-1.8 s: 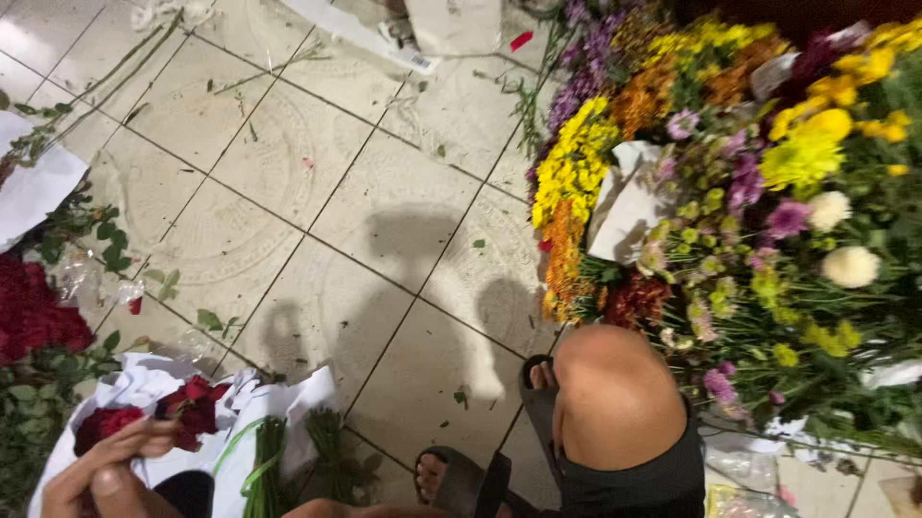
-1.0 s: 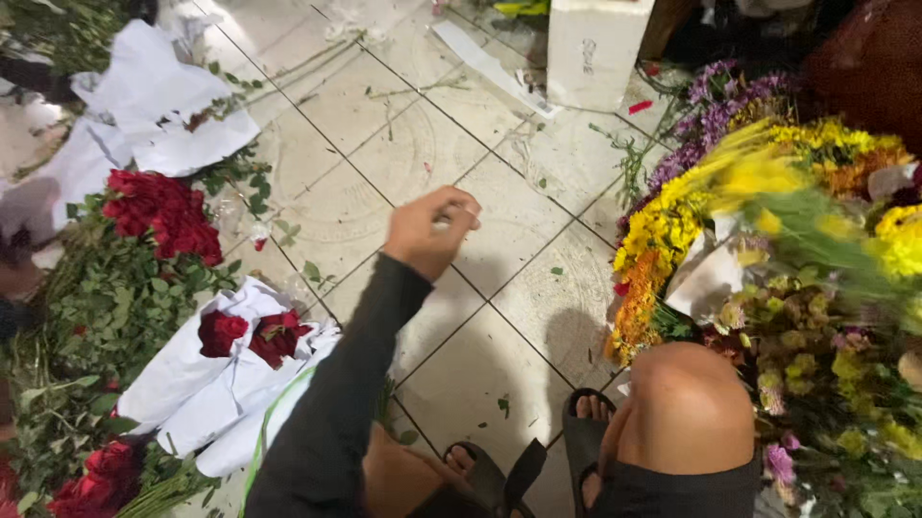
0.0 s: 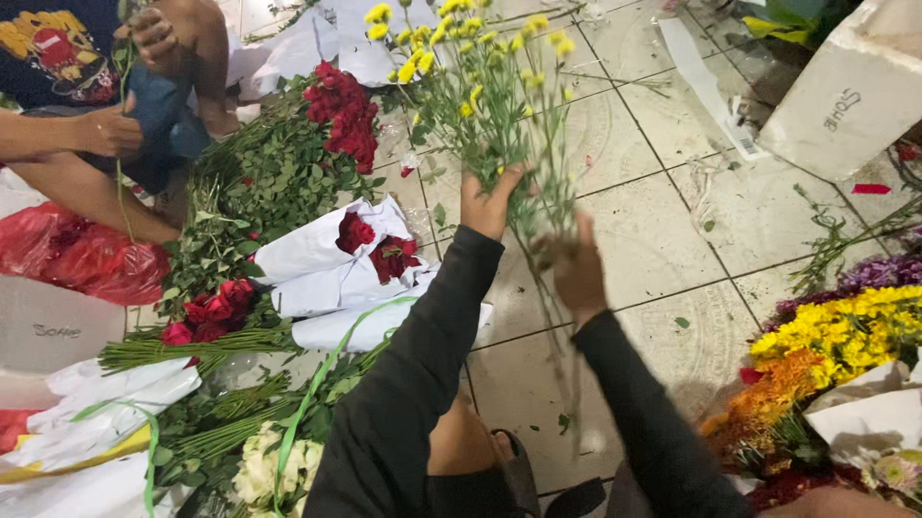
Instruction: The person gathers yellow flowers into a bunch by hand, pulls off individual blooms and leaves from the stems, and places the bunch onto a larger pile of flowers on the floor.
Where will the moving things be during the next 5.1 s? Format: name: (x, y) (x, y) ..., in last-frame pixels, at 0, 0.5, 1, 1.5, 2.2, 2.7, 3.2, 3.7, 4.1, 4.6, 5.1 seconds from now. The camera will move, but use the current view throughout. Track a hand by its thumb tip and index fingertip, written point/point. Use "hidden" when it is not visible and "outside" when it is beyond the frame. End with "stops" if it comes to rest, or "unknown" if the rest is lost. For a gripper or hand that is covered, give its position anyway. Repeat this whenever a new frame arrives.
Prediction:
bunch of small yellow button flowers: (497, 144) (533, 152) (467, 156) (502, 155) (546, 157) (473, 140) (548, 152) (476, 142) (567, 133) (624, 165) (634, 172)
left hand: (526, 142)/(480, 150) (520, 174)/(535, 167) (492, 148)/(446, 176) (510, 148)/(519, 160) (556, 161)/(577, 179) (483, 161)/(483, 165) (562, 165)/(570, 166) (525, 139)/(538, 140) (556, 153)/(529, 146) (588, 181)/(579, 164) (599, 205)/(575, 196)
right hand: (548, 224)/(560, 197) (553, 218)/(549, 225) (528, 252)/(528, 262) (528, 254)/(536, 231) (589, 219)/(568, 225) (588, 236)/(578, 252) (564, 218)/(552, 220) (598, 234)/(587, 244) (567, 233)/(548, 244) (599, 222)/(577, 243) (599, 224)/(581, 244)

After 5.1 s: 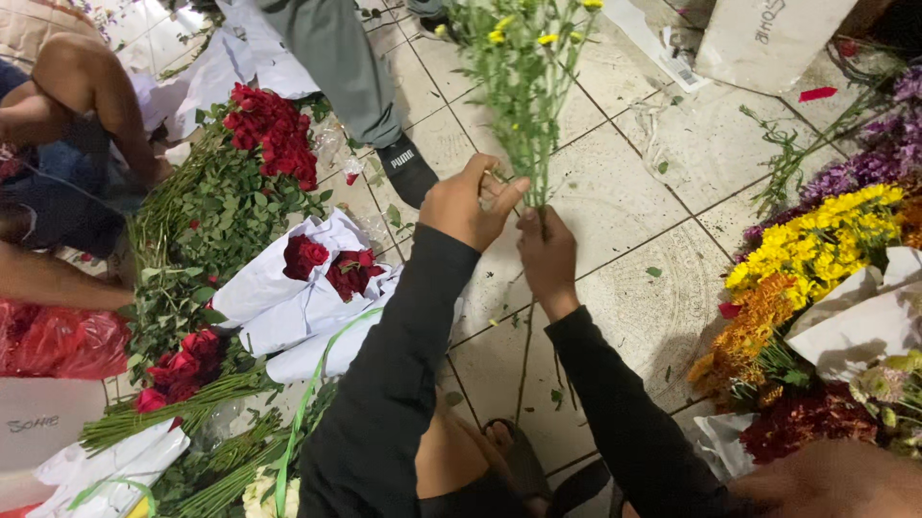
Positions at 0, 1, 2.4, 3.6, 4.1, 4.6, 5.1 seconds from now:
bunch of small yellow button flowers: (533, 151) (493, 149) (550, 208) (566, 251) stops
left hand: (523, 187)/(500, 181) (512, 159)/(483, 196) (534, 270)/(517, 253) (570, 259)/(591, 239) (825, 448)/(834, 459) (746, 403)/(755, 391) (722, 383)/(730, 366)
right hand: (530, 205)/(519, 228) (530, 204)/(519, 219) (554, 252)/(544, 269) outside outside outside outside

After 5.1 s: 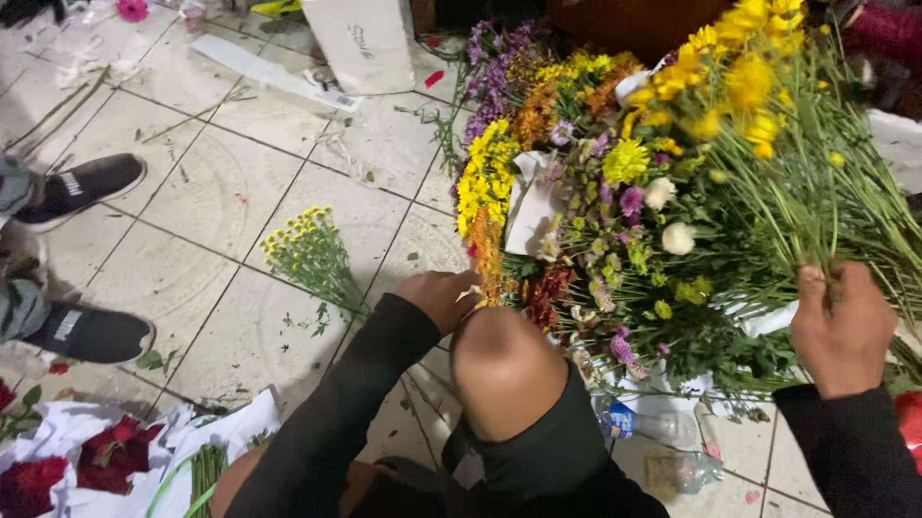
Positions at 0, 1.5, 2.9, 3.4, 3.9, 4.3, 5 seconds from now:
yellow daisy chrysanthemum spray: (785, 165) (799, 154) (149, 204) (233, 194) (217, 230) (200, 300) outside
yellow chrysanthemum stems: (785, 165) (796, 156) (101, 226) (141, 228) (131, 277) (232, 352) (105, 342)
left hand: (477, 297)/(478, 282) (448, 286)/(444, 269) (211, 238)/(113, 235) (178, 255)/(112, 230) (133, 289)/(93, 297) (199, 343)/(185, 348) (6, 280)/(54, 258)
right hand: (807, 270)/(823, 277) (839, 292)/(856, 263) (245, 297)/(229, 245) (252, 225)/(243, 251) (203, 256)/(235, 225) (276, 355)/(272, 323) (204, 368)/(233, 380)

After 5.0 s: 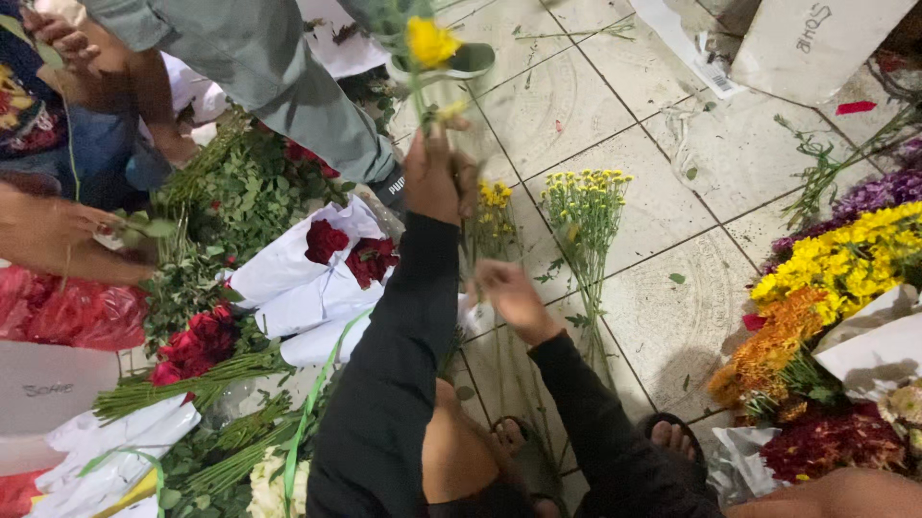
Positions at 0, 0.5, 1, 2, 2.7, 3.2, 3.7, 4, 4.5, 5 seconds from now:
yellow daisy chrysanthemum spray: (429, 115) (342, 127) (540, 153) (574, 164) (600, 173) (600, 172) (603, 172) (600, 177) (623, 178) (609, 172)
left hand: (433, 128)/(462, 127) (398, 140)/(417, 129) (511, 166)/(526, 158) (550, 189)/(542, 165) (541, 210)/(549, 196) (549, 215)/(548, 210) (554, 212)/(549, 212) (549, 209)/(545, 212) (561, 224)/(553, 228) (549, 208)/(556, 189)
right hand: (473, 267)/(481, 290) (600, 249)/(594, 258) (514, 257)/(523, 237) (555, 227)/(562, 256) (572, 210)/(572, 198) (571, 201)/(572, 195) (563, 206)/(572, 199) (557, 217)/(561, 211) (603, 192)/(607, 179) (622, 206)/(613, 211)

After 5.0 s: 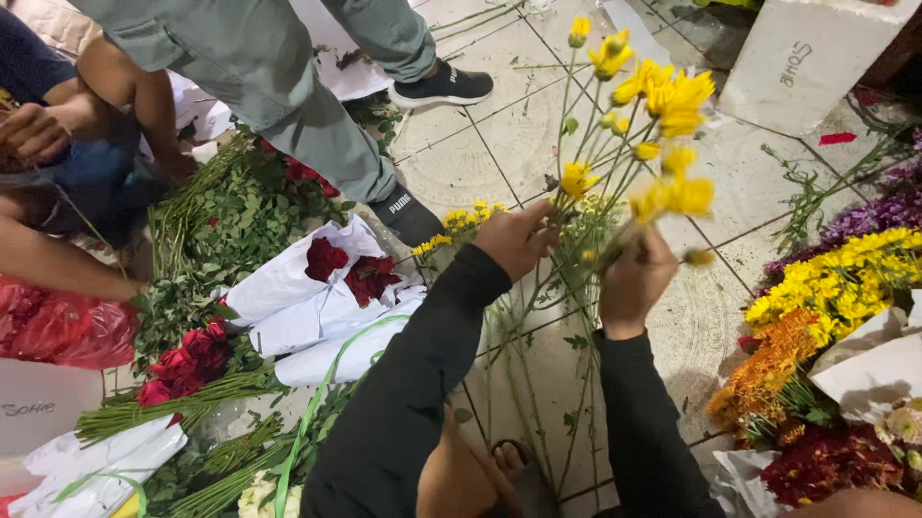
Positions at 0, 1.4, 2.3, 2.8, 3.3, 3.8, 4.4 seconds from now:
yellow daisy chrysanthemum spray: (605, 194) (633, 211) (575, 208) (527, 207) (526, 216) (512, 228) (500, 165)
left hand: (548, 228)/(555, 210) (568, 249)/(570, 236) (541, 225)/(539, 217) (529, 227)/(555, 212) (529, 225)/(540, 220) (513, 200)/(518, 189) (503, 190)/(489, 186)
right hand: (618, 227)/(609, 231) (585, 234)/(580, 248) (544, 253)/(539, 266) (515, 276)/(504, 279) (501, 271)/(489, 285) (490, 311)/(497, 329) (498, 287)/(492, 279)

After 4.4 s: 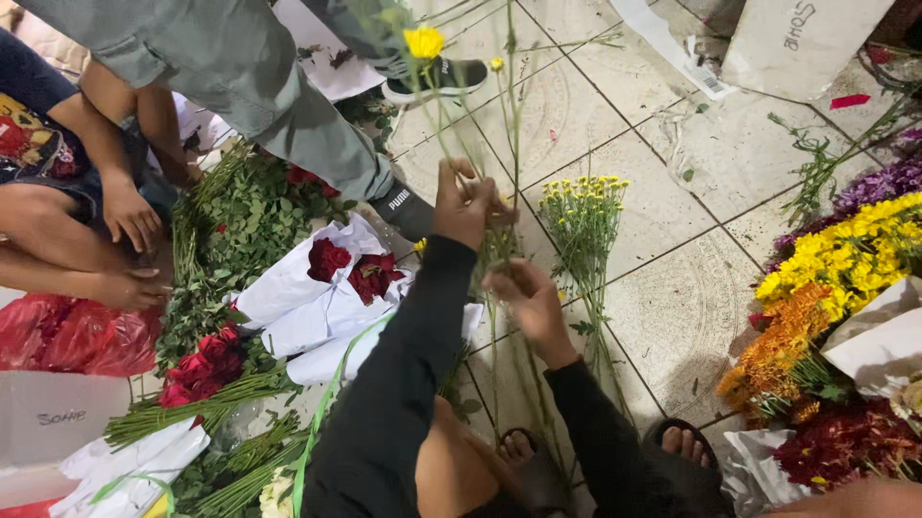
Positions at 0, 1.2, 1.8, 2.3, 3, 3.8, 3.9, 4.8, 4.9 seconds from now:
yellow daisy chrysanthemum spray: (483, 151) (488, 161) (664, 221) (624, 261) stops
yellow chrysanthemum stems: (422, 232) (422, 232) (422, 232) (422, 232) (422, 232) (447, 229) (431, 213) (410, 189) (425, 194)
left hand: (492, 177)/(479, 173) (495, 183)/(504, 185) (542, 233)/(543, 219) (532, 222)/(535, 218) (532, 227)/(535, 221) (496, 206)/(498, 202) (491, 199)/(490, 196) (483, 187)/(480, 183) (479, 181)/(475, 175)
right hand: (495, 275)/(489, 267) (540, 238)/(529, 262) (644, 282)/(644, 286) (597, 290)/(594, 285) (720, 254)/(718, 243) (516, 325)/(513, 314) (509, 320)/(507, 316) (505, 283)/(501, 273) (527, 268)/(516, 270)

